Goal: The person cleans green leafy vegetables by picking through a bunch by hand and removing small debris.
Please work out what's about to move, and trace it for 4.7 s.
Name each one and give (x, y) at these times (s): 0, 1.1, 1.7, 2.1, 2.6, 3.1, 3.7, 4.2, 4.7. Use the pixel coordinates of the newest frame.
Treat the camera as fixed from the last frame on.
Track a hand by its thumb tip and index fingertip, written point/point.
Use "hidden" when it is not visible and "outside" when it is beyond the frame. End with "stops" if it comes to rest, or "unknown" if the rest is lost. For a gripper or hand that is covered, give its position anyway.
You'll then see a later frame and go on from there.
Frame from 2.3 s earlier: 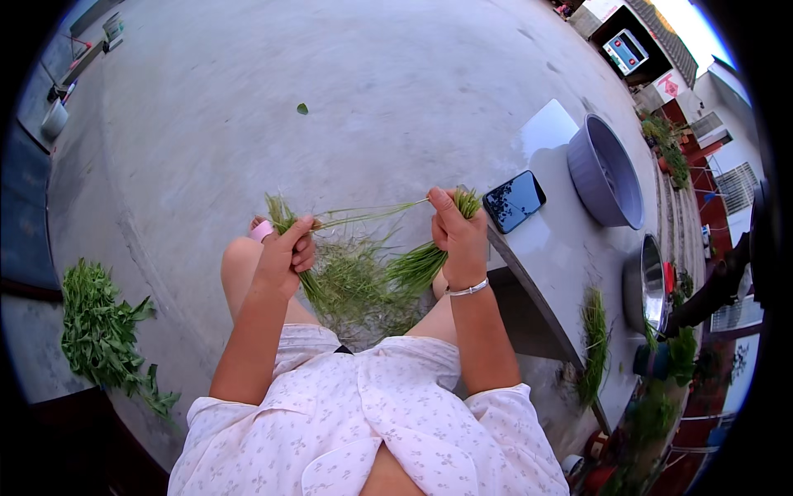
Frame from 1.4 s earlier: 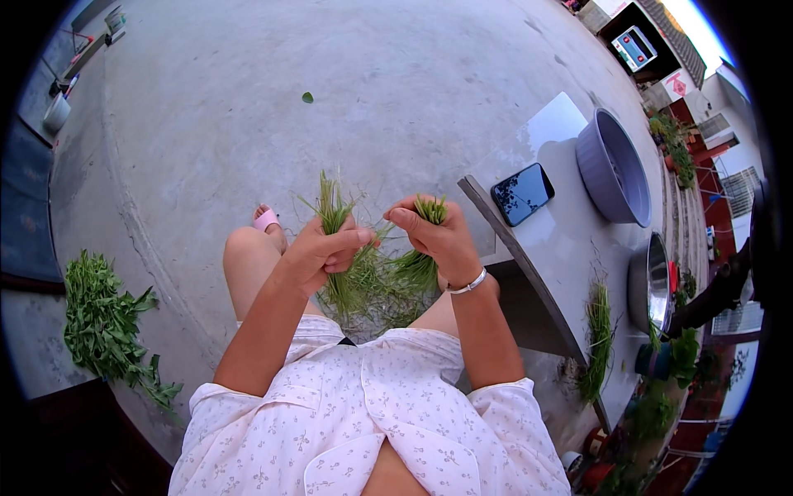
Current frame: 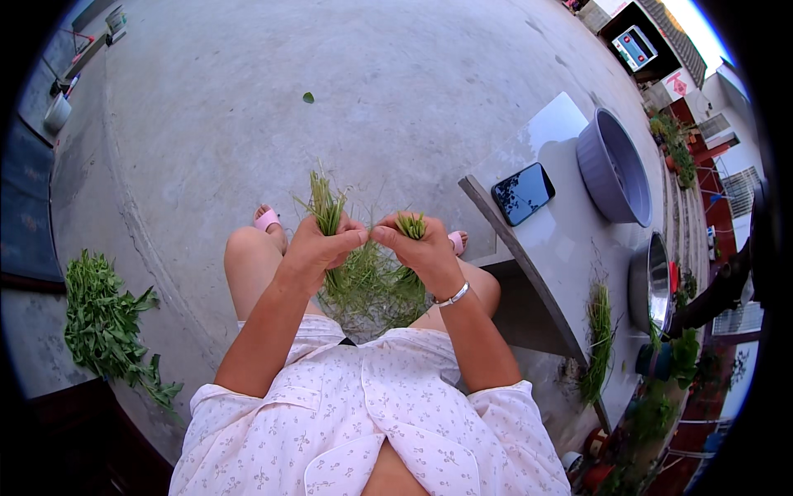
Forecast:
loose bunch of thin green stalks: (328, 232) (334, 239) (330, 244) (336, 243) (336, 246) (335, 245) (337, 243) (343, 245) (316, 238)
thick bunch of trimmed green stalks: (410, 246) (408, 256) (439, 237) (408, 252) (416, 241) (425, 238) (409, 250) (404, 252) (416, 253)
left hand: (362, 231)/(339, 236) (369, 235)/(346, 233) (364, 242)/(362, 232) (365, 234)/(366, 228) (366, 230)/(362, 230) (364, 234)/(359, 234) (368, 242)/(370, 239) (369, 247)/(375, 251) (336, 210)/(348, 216)
right hand: (378, 229)/(376, 229) (380, 221)/(381, 233) (427, 193)/(424, 197) (379, 224)/(374, 226) (389, 216)/(388, 217) (405, 202)/(400, 211) (388, 221)/(381, 226) (373, 221)/(367, 223) (404, 205)/(404, 209)

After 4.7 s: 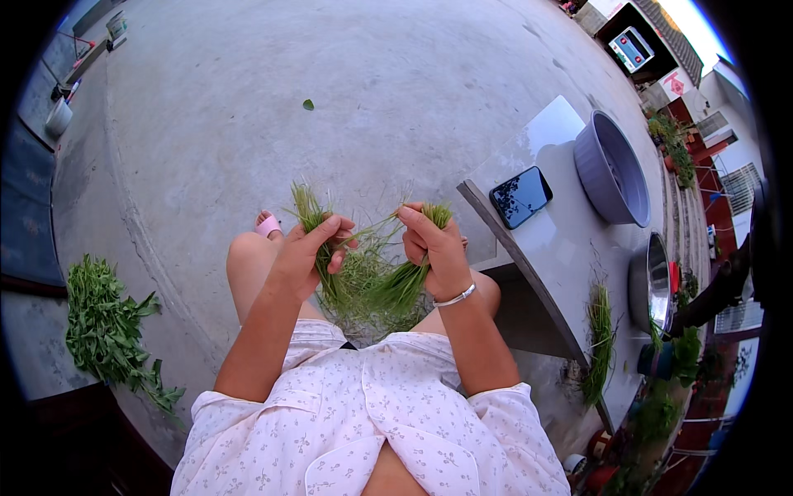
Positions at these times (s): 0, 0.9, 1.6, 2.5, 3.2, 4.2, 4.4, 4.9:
loose bunch of thin green stalks: (317, 243) (335, 248) (295, 229) (337, 230) (315, 212) (311, 206) (315, 206) (320, 209)
thick bunch of trimmed green stalks: (416, 257) (399, 245) (436, 248) (399, 230) (413, 235) (410, 228) (401, 233) (401, 232)
left hand: (337, 215)/(348, 221) (358, 236)/(370, 234) (304, 194)/(320, 196) (359, 220)/(379, 233) (344, 193)/(350, 196) (340, 183)/(338, 185) (346, 187)/(344, 188) (352, 193)/(350, 196)
right hand: (404, 209)/(404, 213) (367, 220)/(364, 224) (425, 200)/(425, 206) (369, 191)/(366, 193) (382, 207)/(383, 209) (378, 226)/(381, 223) (370, 211)/(370, 209) (371, 206)/(372, 210)

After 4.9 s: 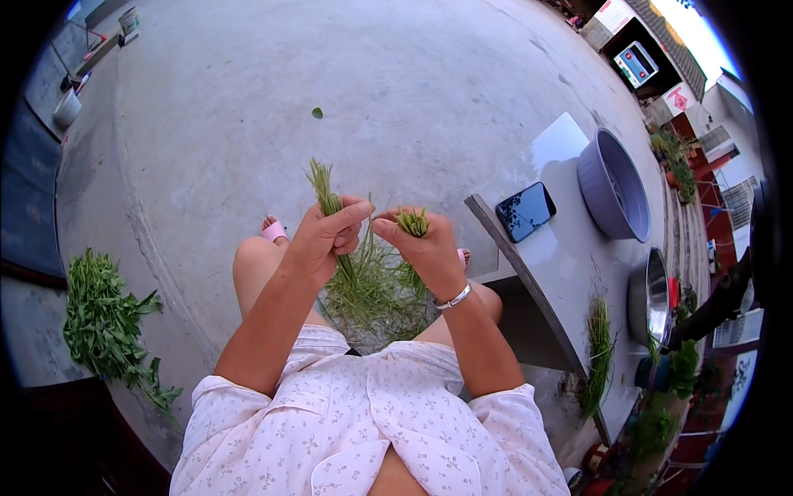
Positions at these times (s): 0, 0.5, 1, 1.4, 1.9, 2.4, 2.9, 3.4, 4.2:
loose bunch of thin green stalks: (333, 217) (337, 222) (341, 232) (339, 235) (328, 243) (335, 245) (338, 249) (327, 248) (335, 246)
thick bunch of trimmed green stalks: (411, 242) (424, 240) (418, 245) (424, 248) (448, 228) (410, 251) (413, 247) (450, 244) (433, 247)
left hand: (365, 203)/(363, 206) (370, 209)/(367, 213) (374, 220)/(372, 221) (380, 241)/(374, 229) (364, 246)/(365, 238) (367, 243)/(369, 243) (367, 238)/(371, 242) (359, 241)/(359, 242) (347, 240)/(367, 229)
right hand: (383, 216)/(383, 220) (396, 208)/(395, 217) (385, 215)/(383, 222) (397, 210)/(400, 225) (413, 213)/(417, 203) (378, 234)/(377, 237) (386, 231)/(387, 229) (449, 193)/(440, 209) (423, 199)/(435, 220)

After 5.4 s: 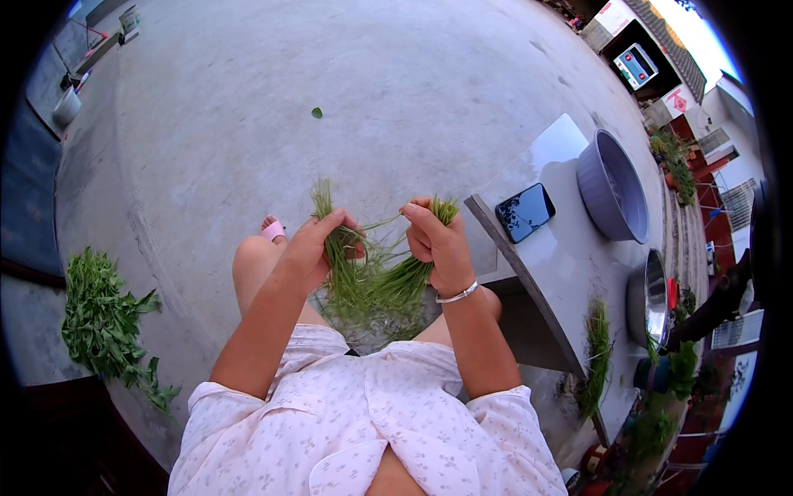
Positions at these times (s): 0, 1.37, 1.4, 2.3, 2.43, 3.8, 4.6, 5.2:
thick bunch of trimmed green stalks: (421, 250) (418, 254) (417, 254) (449, 255) (444, 235) (441, 249) (430, 242) (426, 233)
left hand: (343, 206)/(354, 221) (372, 239)/(367, 239) (371, 240)/(367, 239) (348, 226)/(342, 228) (350, 226)/(342, 229) (353, 236)/(347, 236) (344, 236)/(339, 239) (348, 227)/(347, 233)
right hand: (409, 206)/(409, 209) (386, 231)/(384, 232) (386, 232)/(384, 233) (445, 207)/(444, 221) (419, 220)/(425, 229) (437, 193)/(438, 196) (392, 237)/(395, 225) (397, 222)/(400, 216)

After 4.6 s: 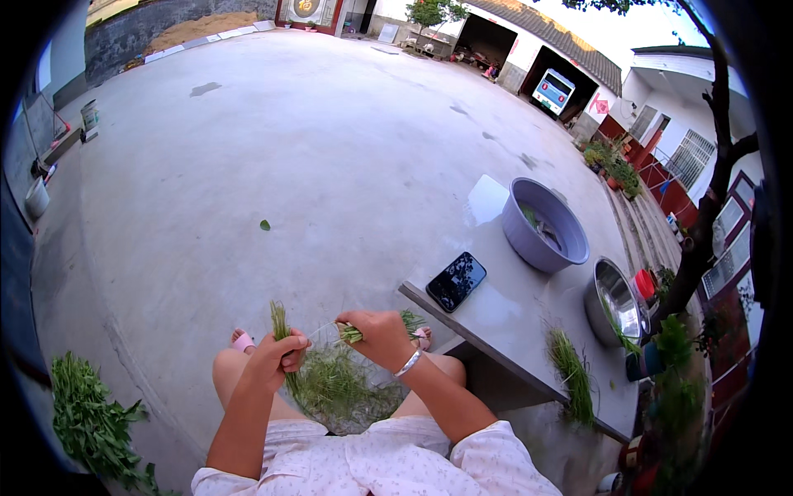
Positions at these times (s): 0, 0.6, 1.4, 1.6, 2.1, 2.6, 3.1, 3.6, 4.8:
thick bunch of trimmed green stalks: (375, 327) (371, 320) (390, 324) (359, 339) (359, 341) (367, 346) (383, 326) (348, 339) (367, 328)
left hand: (302, 336)/(299, 339) (303, 328)/(303, 333) (297, 340)/(306, 338) (298, 348)/(319, 348) (302, 330)/(325, 334) (293, 317)/(317, 301) (281, 330)/(309, 299) (300, 336)/(322, 307) (289, 313)/(297, 316)
right hand: (342, 330)/(342, 320) (344, 316)/(347, 310) (387, 278)/(396, 296) (332, 314)/(345, 326) (329, 318)/(327, 322) (341, 329)/(336, 329) (356, 315)/(356, 310) (320, 324)/(315, 328) (343, 303)/(342, 309)

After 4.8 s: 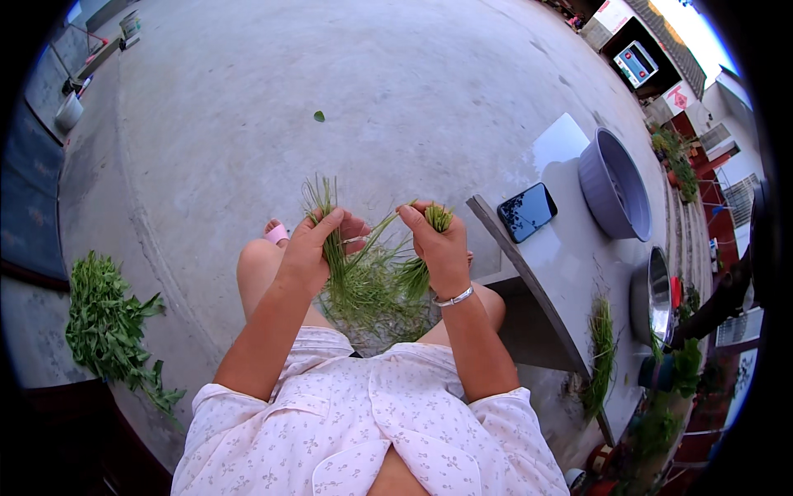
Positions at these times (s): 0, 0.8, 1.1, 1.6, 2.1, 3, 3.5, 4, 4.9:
loose bunch of thin green stalks: (331, 243) (329, 228) (356, 243) (347, 243) (354, 250) (357, 252) (350, 252) (344, 254) (329, 259)
thick bunch of trimmed green stalks: (428, 242) (437, 247) (424, 245) (444, 249) (415, 258) (428, 252) (441, 238) (434, 241) (458, 235)
left hand: (339, 208)/(347, 213) (337, 197)/(348, 207) (383, 233)/(380, 233) (375, 237)/(370, 238) (376, 236)/(375, 239) (377, 241)/(379, 249) (368, 238)/(372, 248) (359, 236)/(357, 249) (353, 243)/(350, 250)
right hand: (406, 208)/(403, 214) (414, 214)/(423, 230) (395, 221)/(396, 229) (433, 199)/(428, 203) (390, 230)/(387, 229) (415, 214)/(407, 221) (415, 220)/(417, 211) (399, 233)/(398, 221) (468, 174)/(460, 184)

